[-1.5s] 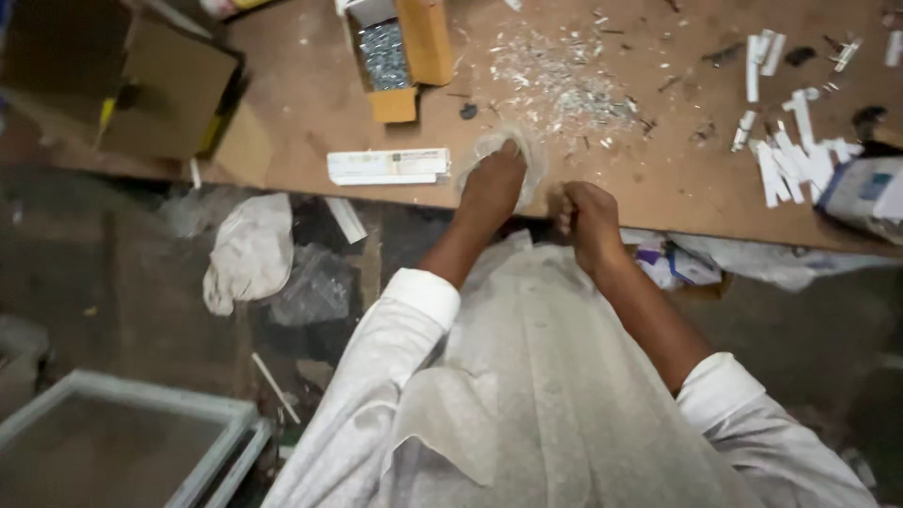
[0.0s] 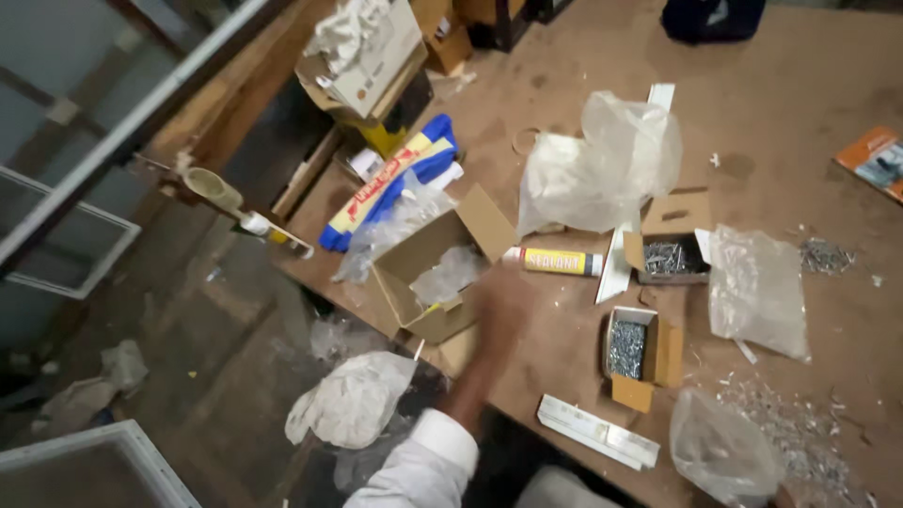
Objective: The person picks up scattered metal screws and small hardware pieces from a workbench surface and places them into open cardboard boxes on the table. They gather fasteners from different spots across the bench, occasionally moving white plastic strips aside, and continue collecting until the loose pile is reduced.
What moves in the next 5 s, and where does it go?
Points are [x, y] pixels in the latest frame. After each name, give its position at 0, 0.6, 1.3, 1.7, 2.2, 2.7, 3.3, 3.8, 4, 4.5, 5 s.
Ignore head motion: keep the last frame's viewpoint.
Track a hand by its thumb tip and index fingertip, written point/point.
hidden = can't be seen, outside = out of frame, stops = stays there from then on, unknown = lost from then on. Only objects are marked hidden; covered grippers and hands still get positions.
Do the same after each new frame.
clear plastic bag: [722, 449] [657, 459] [712, 482] [734, 443] [765, 472] stops
left hand: [530, 295]/[529, 265] [634, 435]/[666, 415] [683, 478]/[698, 449] [699, 461]/[708, 419] outside/[704, 483] outside outside outside outside outside outside
right hand: [747, 439]/[728, 429] outside/[729, 503] outside outside outside outside outside outside outside outside outside

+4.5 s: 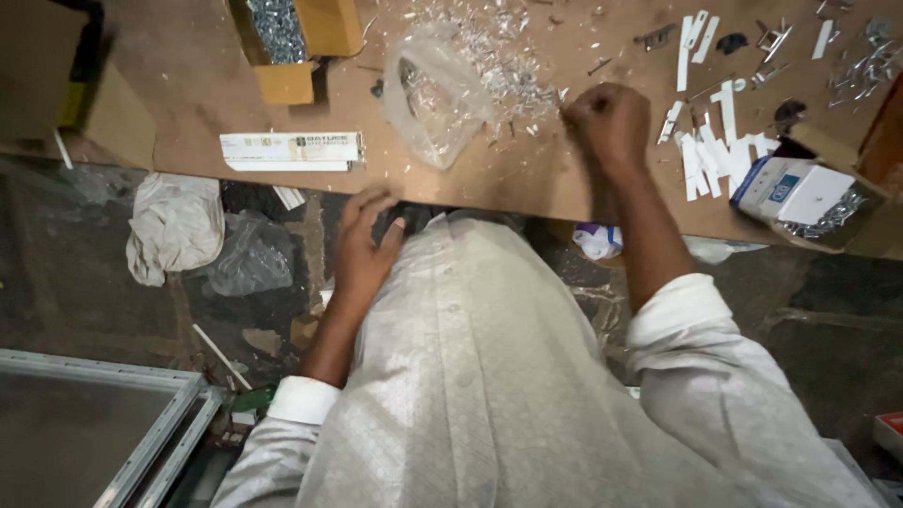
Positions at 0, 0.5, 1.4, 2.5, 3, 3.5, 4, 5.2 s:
left hand: [400, 222]/[392, 199] [390, 225]/[382, 202] [383, 223]/[376, 200] [366, 232]/[357, 209] [357, 223]/[347, 201] [371, 219]/[362, 195] [356, 229]/[346, 208] [324, 282]/[306, 273]
right hand: [570, 108]/[578, 114] outside [584, 133]/[597, 119] [568, 104]/[576, 97] [619, 78]/[603, 87] [450, 110]/[433, 93] [573, 113]/[585, 106] [472, 121]/[477, 110]

